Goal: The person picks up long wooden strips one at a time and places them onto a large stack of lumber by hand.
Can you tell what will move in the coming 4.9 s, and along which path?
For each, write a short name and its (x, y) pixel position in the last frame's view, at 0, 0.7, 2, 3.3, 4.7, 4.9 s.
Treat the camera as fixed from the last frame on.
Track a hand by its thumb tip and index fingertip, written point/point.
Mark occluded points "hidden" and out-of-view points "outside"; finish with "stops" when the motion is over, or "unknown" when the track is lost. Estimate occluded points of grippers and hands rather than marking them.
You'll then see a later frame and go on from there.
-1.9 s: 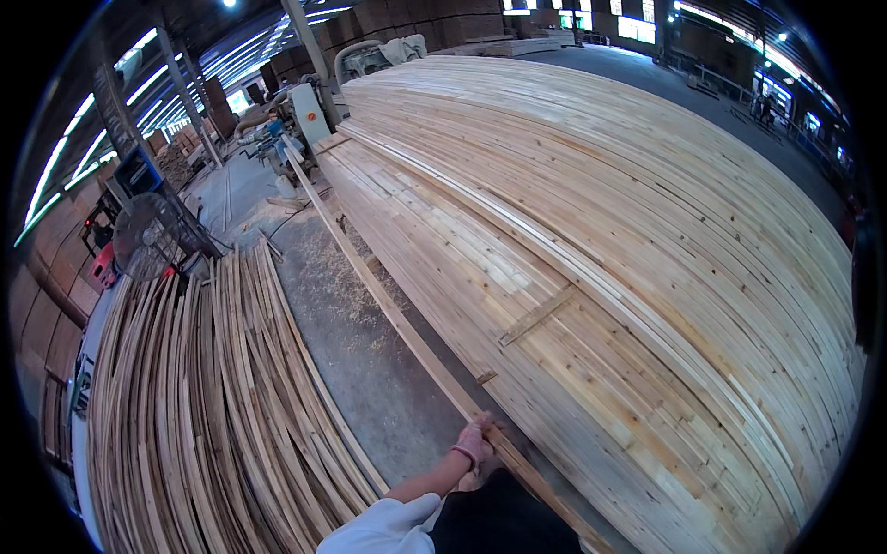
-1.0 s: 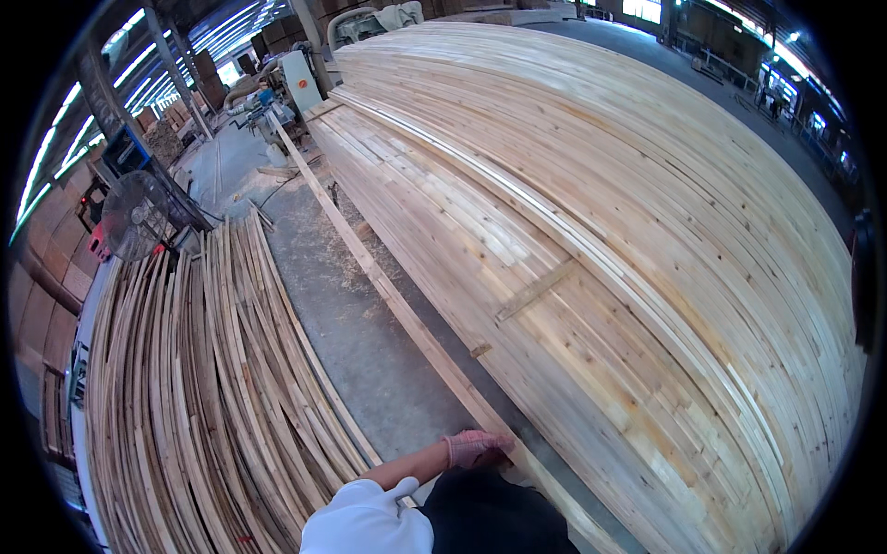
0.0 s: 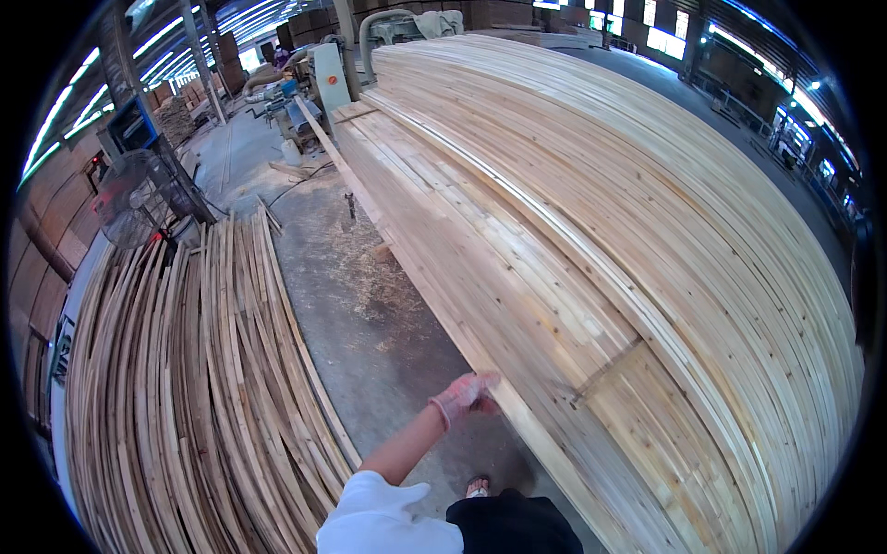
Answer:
long wooden strip: (446, 319) (382, 235) (375, 176) (375, 176) hidden hidden
long wooden strip: hidden hidden hidden (532, 381) (569, 513) (531, 473)
left hand: (498, 375)/(503, 385) (544, 454)/(550, 458) (505, 415)/(508, 421) (565, 449)/(573, 451) (545, 504)/(548, 504) (525, 473)/(532, 471)
right hand: outside (554, 482)/(575, 446) (730, 472)/(727, 462) outside outside/(622, 553) outside

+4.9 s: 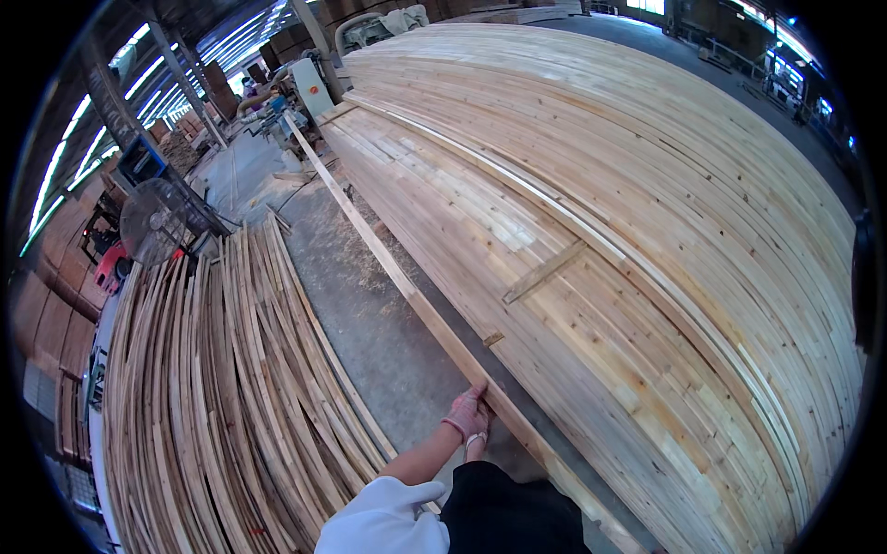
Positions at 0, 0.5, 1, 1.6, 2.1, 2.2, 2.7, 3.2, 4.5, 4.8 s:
long wooden strip: (460, 357) (423, 309) (402, 248) (389, 205) (415, 249) (410, 235) (389, 192) (363, 156) hidden hidden
long wooden strip: hidden hidden hidden hidden hidden hidden (686, 306) (662, 315) (539, 391) (488, 343)
left hand: (484, 381)/(493, 383) (498, 397)/(505, 405) (437, 278)/(447, 284) (480, 354)/(499, 364) (423, 283)/(434, 290) (409, 270)/(423, 275) (468, 319)/(468, 327) (430, 296)/(443, 298) (516, 342)/(524, 351) (526, 382)/(534, 386)
right hand: outside/(651, 546) outside (637, 537)/(653, 526) (505, 383)/(525, 372) (573, 436)/(590, 443) (568, 435)/(574, 444) (569, 345)/(558, 343) (751, 412)/(741, 409) outside/(650, 552) outside

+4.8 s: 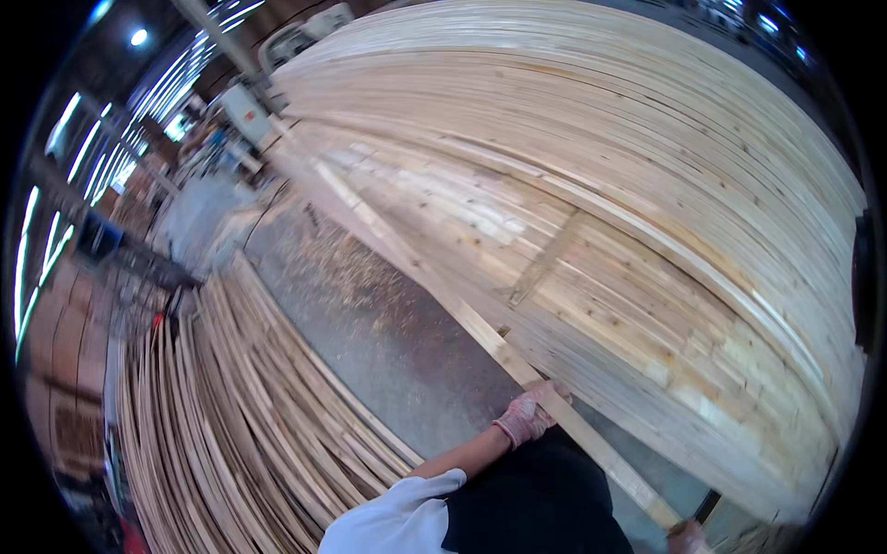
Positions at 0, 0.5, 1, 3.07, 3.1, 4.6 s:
long wooden strip: (499, 349) (505, 386) (481, 362) (339, 254) (330, 247) (232, 160)
long wooden strip: hidden hidden hidden (561, 192) (561, 192) (595, 227)
left hand: (550, 383)/(558, 383) (558, 407)/(561, 407) (531, 392)/(541, 393) (466, 347)/(481, 354) (455, 340)/(469, 348) (422, 333)/(441, 335)
right hand: (687, 516)/(692, 518) (688, 520)/(693, 519) (626, 474)/(640, 459) (532, 403)/(552, 375) (544, 409)/(565, 384) (742, 315)/(743, 315)

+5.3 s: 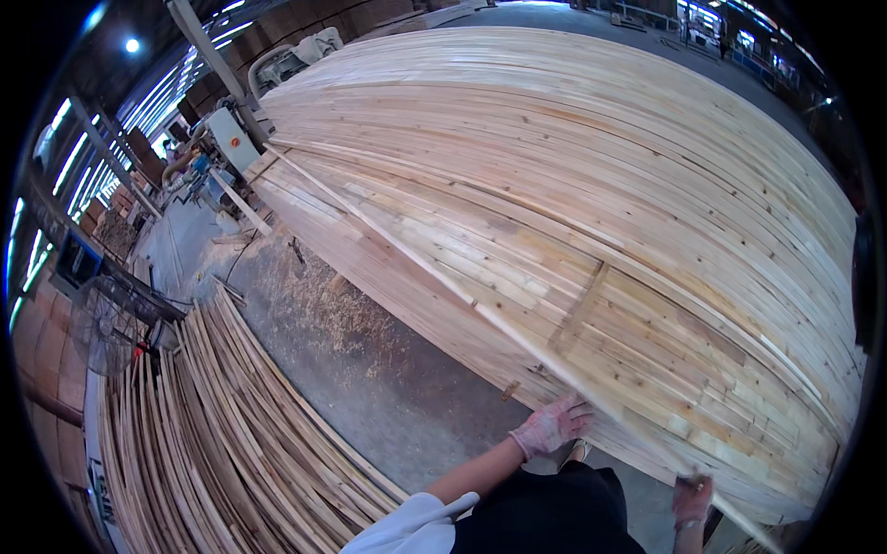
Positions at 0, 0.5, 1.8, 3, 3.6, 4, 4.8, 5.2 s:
long wooden strip: (534, 349) (479, 379) (547, 461) (387, 338) (442, 361) (392, 328) (232, 213) (232, 213)
long wooden strip: hidden hidden hidden hidden hidden (691, 304) (632, 287) (583, 287)
left hand: (569, 396)/(583, 396) (546, 408)/(565, 410) (575, 467)/(580, 466) (413, 330)/(424, 328) (503, 412)/(513, 415) (452, 382)/(469, 384) (466, 404)/(466, 421) (497, 412)/(507, 419)
right hand: (705, 470)/(698, 467) (688, 543)/(693, 537) (650, 512)/(664, 483) (671, 505)/(687, 474) (558, 461)/(566, 426) (590, 480)/(596, 464) (758, 346)/(746, 348) (743, 375)/(736, 371)

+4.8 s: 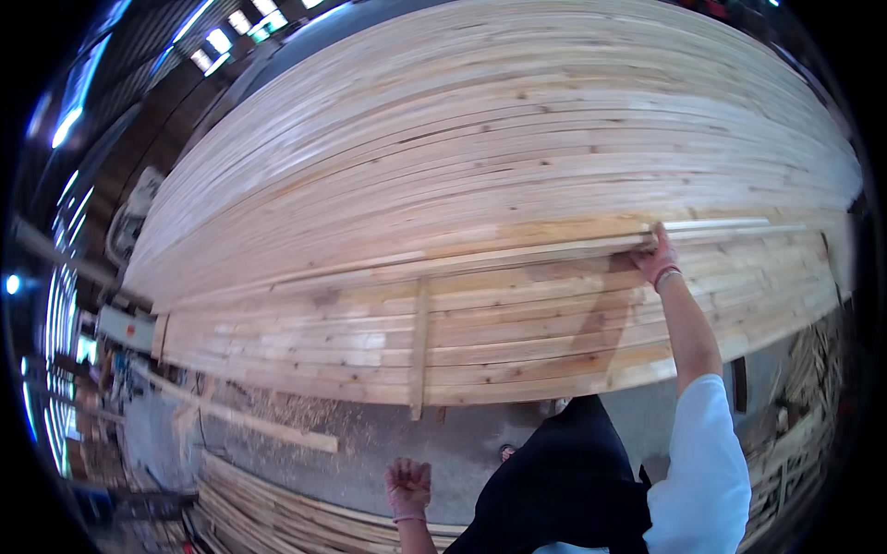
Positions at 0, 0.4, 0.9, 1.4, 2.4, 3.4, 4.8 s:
long wooden strip: (485, 259) (438, 291) (404, 421) (397, 439) (444, 477) (420, 464) (360, 455)
left hand: (387, 466)/(398, 477) (417, 456)/(432, 455) (457, 421)/(478, 409) (433, 453)/(449, 447) (532, 462)/(538, 457) (556, 475)/(566, 471) (471, 459)/(480, 452)
right hand: (656, 225)/(647, 231) (656, 264)/(648, 263) (660, 454)/(658, 442) (699, 446)/(703, 441) (595, 471)/(587, 437) (763, 403)/(766, 384) (488, 479)/(482, 461)

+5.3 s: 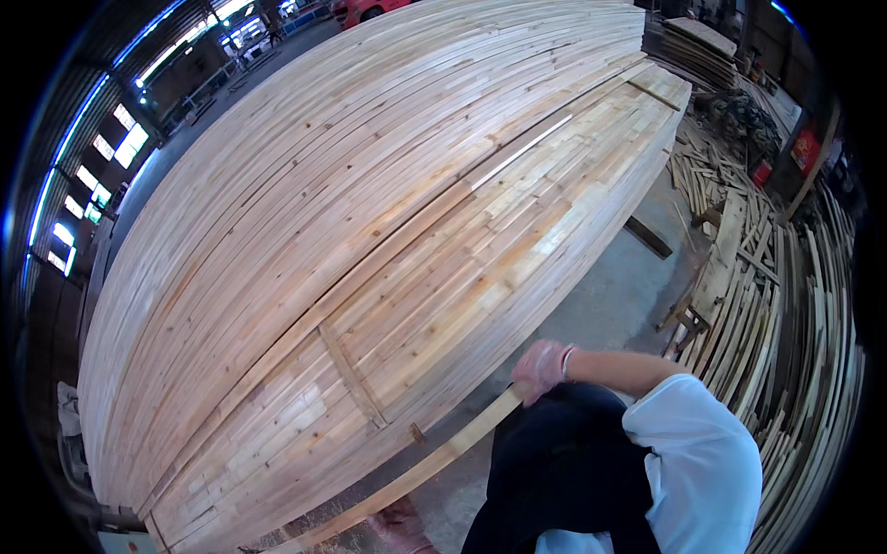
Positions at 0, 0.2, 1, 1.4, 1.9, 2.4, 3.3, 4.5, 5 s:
long wooden strip: (360, 510) (321, 530) outside outside outside outside hidden hidden hidden
long wooden strip: (367, 269) (367, 269) (369, 303) (358, 359) (409, 448) (418, 458) (441, 449) (400, 476) (316, 508)
left hand: (371, 508)/(375, 489) (433, 468)/(446, 451) (383, 455)/(394, 457) (411, 436)/(420, 423) (424, 436)/(430, 436) (435, 448)/(441, 450) (547, 376)/(549, 365) (443, 449)/(448, 436) (338, 496)/(340, 487)
right hand: (530, 402)/(532, 379) (485, 443)/(479, 424) (483, 180)/(487, 181) (517, 215)/(519, 214) (654, 320)/(637, 309) (671, 278)/(664, 274) (580, 343)/(567, 327) (651, 227)/(645, 216) (604, 281)/(596, 260)

